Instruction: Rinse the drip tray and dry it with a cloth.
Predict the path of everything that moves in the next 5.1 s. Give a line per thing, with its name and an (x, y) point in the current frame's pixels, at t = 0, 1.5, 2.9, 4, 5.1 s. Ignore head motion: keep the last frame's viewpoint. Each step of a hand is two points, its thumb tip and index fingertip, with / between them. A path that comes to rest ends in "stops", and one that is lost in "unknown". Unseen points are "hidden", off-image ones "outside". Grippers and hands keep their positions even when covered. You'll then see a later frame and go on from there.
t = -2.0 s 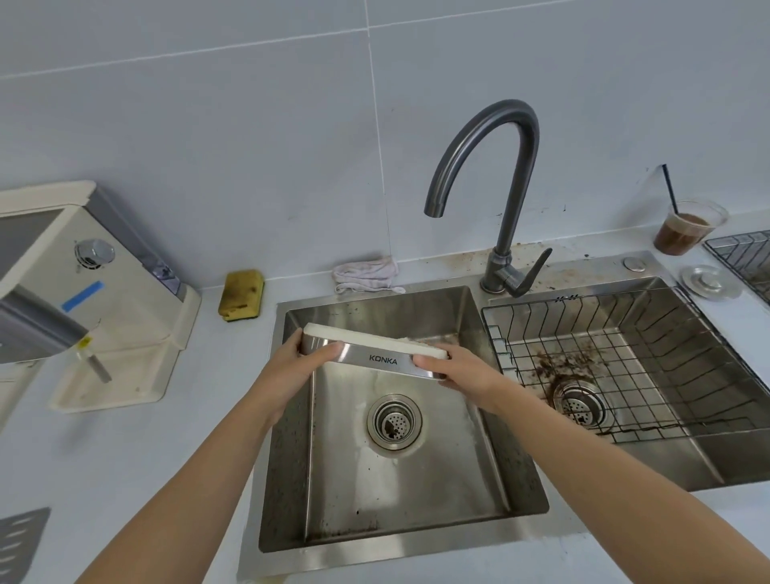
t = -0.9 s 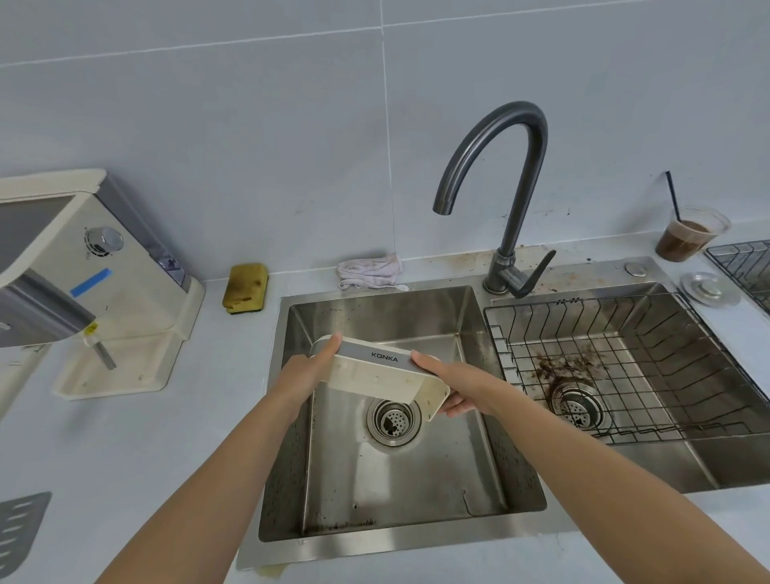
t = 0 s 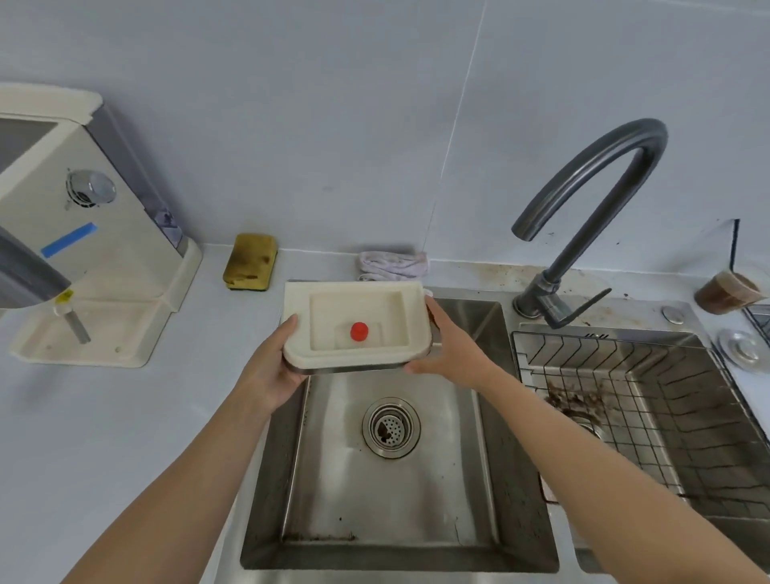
cream drip tray with red float: (357, 325) (371, 326) (404, 322) (421, 346) (394, 331)
pale grey cloth: (392, 265) (362, 263) (340, 320) (378, 290) (465, 328)
left hand: (301, 317)/(316, 313) (315, 311)/(340, 309) (319, 313)/(355, 311) (368, 314)/(386, 315) (337, 312)/(346, 314)
right hand: (400, 370)/(411, 294) (367, 256)/(357, 252) (332, 311)/(343, 291) (373, 303)/(369, 271) (456, 315)/(469, 301)

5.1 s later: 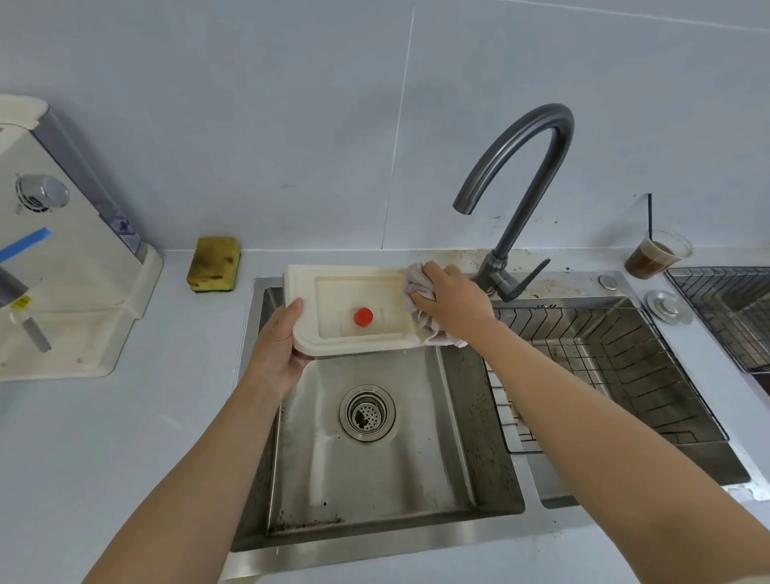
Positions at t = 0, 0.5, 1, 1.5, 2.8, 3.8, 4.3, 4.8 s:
cream drip tray with red float: (359, 311) (345, 310) (368, 314) (377, 307) (372, 304) (362, 299) (335, 307) (365, 298)
pale grey cloth: (423, 303) (421, 348) (403, 316) (370, 312) (374, 301) (422, 337) (385, 322) (334, 298)
left hand: (303, 298)/(312, 298) (295, 302)/(301, 300) (323, 303)/(327, 304) (326, 296)/(331, 296) (324, 290)/(329, 288) (318, 287)/(317, 289) (296, 294)/(301, 301) (320, 291)/(335, 299)
right hand: (414, 291)/(426, 279) (406, 330)/(416, 330) (395, 291)/(403, 288) (349, 298)/(348, 280) (367, 297)/(354, 281) (382, 299)/(404, 312) (371, 278)/(375, 296) (319, 315)/(329, 291)

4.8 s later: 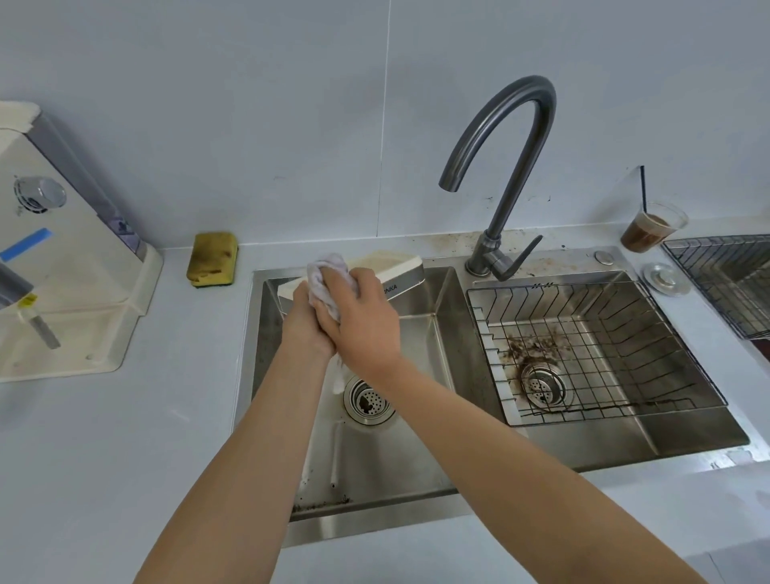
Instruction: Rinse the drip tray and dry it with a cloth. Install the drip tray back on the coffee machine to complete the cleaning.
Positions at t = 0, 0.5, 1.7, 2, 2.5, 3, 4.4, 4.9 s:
cream drip tray with red float: (359, 281) (354, 285) (334, 306) (317, 311) (299, 312) (300, 312) outside outside
pale grey cloth: (327, 282) (393, 265) (405, 264) (375, 240) (340, 242) (350, 253) stops
left hand: (315, 277)/(329, 283) (313, 292)/(319, 289) (279, 309)/(296, 299) (264, 319)/(280, 307) (250, 327)/(264, 314) (251, 323)/(265, 310) outside/(48, 542) outside
right hand: (313, 298)/(323, 275) (381, 274)/(394, 250) (390, 232)/(393, 238) (365, 224)/(358, 226) (356, 249)/(332, 238) (337, 244)/(341, 215) outside/(212, 483) outside/(135, 509)

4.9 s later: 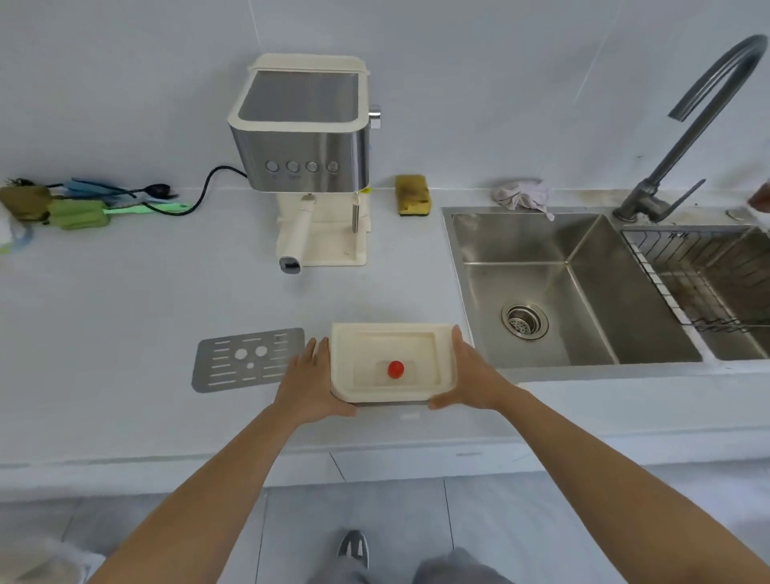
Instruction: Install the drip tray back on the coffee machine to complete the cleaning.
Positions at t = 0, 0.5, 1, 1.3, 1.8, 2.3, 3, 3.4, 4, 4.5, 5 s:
slotted metal grate: (248, 359) (248, 359) (248, 359) (260, 362) (262, 365) (254, 368) (369, 357) (393, 364) stops
left hand: (359, 409)/(333, 336) (356, 408)/(322, 337) (286, 372)/(242, 321) (220, 372)/(189, 347) (209, 370)/(193, 364) (201, 367)/(182, 367) (323, 348)/(297, 347) (355, 353)/(329, 348) (355, 355)/(334, 346) (354, 372)/(324, 344) (364, 400)/(330, 337)
right hand: (425, 407)/(438, 336) (416, 408)/(436, 334) (349, 344)/(389, 288) (274, 342)/(302, 327) (287, 348)/(284, 344) (280, 359)/(286, 355) (397, 342)/(419, 335) (427, 352)/(448, 342) (424, 355)/(447, 347) (413, 369)/(438, 333) (420, 405)/(438, 333)

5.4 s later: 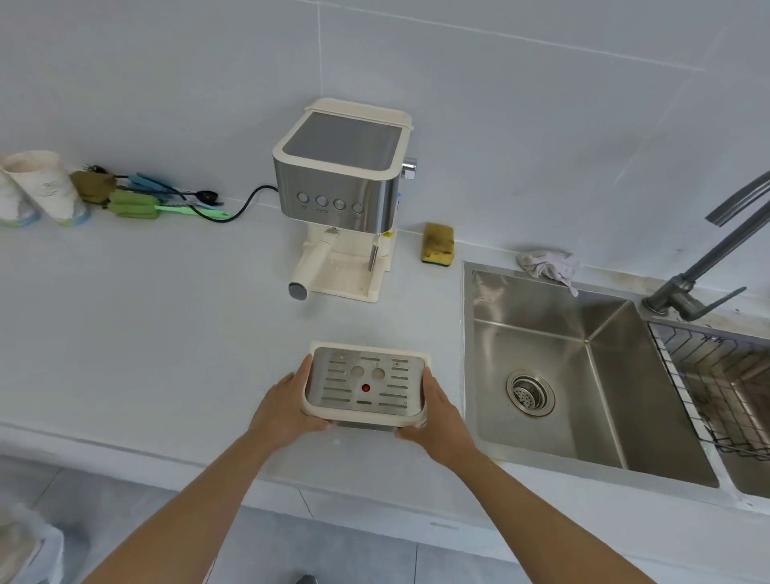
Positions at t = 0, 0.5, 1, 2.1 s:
cream drip tray with red float: (366, 385) (327, 314) (330, 287) (340, 281)
slotted metal grate: (366, 380) (328, 311) (332, 287) (344, 280)
left hand: (334, 424)/(311, 349) (297, 344)/(279, 283) (304, 314)/(289, 262) (310, 295)/(300, 256)
right hand: (391, 428)/(414, 360) (346, 350)/(369, 297) (346, 319)/(370, 275) (354, 303)/(378, 271)

